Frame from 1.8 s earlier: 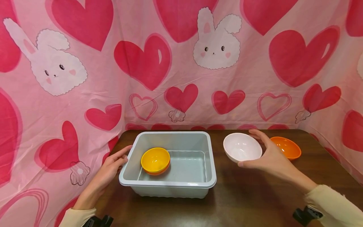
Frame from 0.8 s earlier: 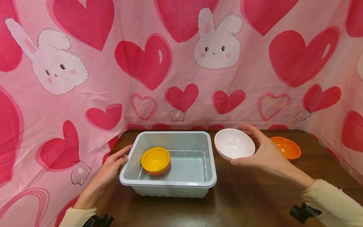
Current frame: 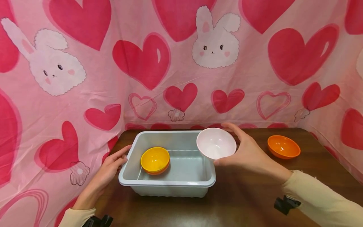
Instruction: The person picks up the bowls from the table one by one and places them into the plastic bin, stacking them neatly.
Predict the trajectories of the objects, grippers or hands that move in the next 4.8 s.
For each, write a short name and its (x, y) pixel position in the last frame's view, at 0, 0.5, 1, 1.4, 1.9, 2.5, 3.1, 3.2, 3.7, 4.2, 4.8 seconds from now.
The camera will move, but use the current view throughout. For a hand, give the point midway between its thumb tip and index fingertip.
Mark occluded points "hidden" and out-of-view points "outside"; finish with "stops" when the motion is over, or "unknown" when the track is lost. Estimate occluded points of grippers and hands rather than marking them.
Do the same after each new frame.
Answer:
white bowl: (216, 144) (208, 144) (203, 143) (197, 143) (191, 146) (185, 144) (178, 143) (177, 143) (170, 142) (165, 139) (162, 138)
right hand: (218, 143) (211, 143) (204, 143) (199, 142) (192, 144) (187, 143) (179, 142) (177, 141) (171, 140) (166, 138) (162, 135)

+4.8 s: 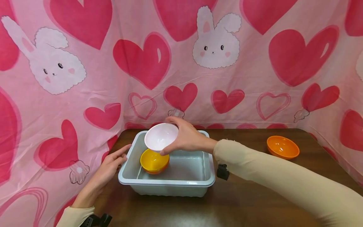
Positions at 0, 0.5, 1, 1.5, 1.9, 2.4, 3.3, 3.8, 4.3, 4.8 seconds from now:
white bowl: (162, 137) (156, 137) (153, 139) (151, 140) (150, 143) (149, 147) (151, 153) (152, 154) stops
right hand: (162, 135) (156, 136) (153, 137) (151, 138) (150, 141) (150, 145) (152, 151) (152, 152) (152, 154) (152, 156)

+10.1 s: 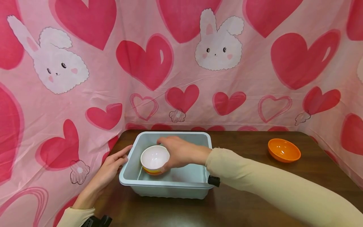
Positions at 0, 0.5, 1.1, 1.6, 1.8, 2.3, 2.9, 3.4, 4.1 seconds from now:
right hand: (158, 159) (162, 163) (170, 169) (182, 179) (186, 181) (200, 186) (214, 185) (225, 182) (237, 176)

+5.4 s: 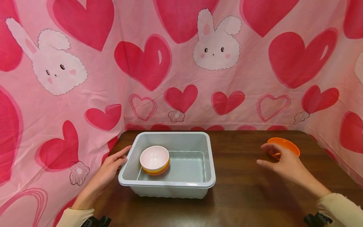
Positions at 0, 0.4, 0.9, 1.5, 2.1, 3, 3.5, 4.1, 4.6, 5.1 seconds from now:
orange bowl: (284, 148) (284, 148) (284, 148) (284, 148) (282, 148) (282, 148) (280, 148) (280, 148) (279, 149) (277, 151)
right hand: (261, 156) (267, 153) (278, 149) (283, 148) (284, 147) (285, 148) (284, 149) (284, 148) (285, 147) (282, 148)

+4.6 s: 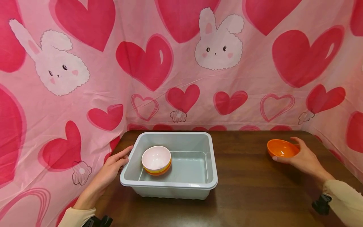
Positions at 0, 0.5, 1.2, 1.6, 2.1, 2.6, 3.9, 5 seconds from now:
orange bowl: (283, 150) (280, 152) (272, 156) (270, 156) (267, 156) (262, 155) (243, 152) (215, 149)
right hand: (288, 148) (285, 149) (274, 154) (273, 154) (269, 154) (264, 153) (244, 150) (214, 148)

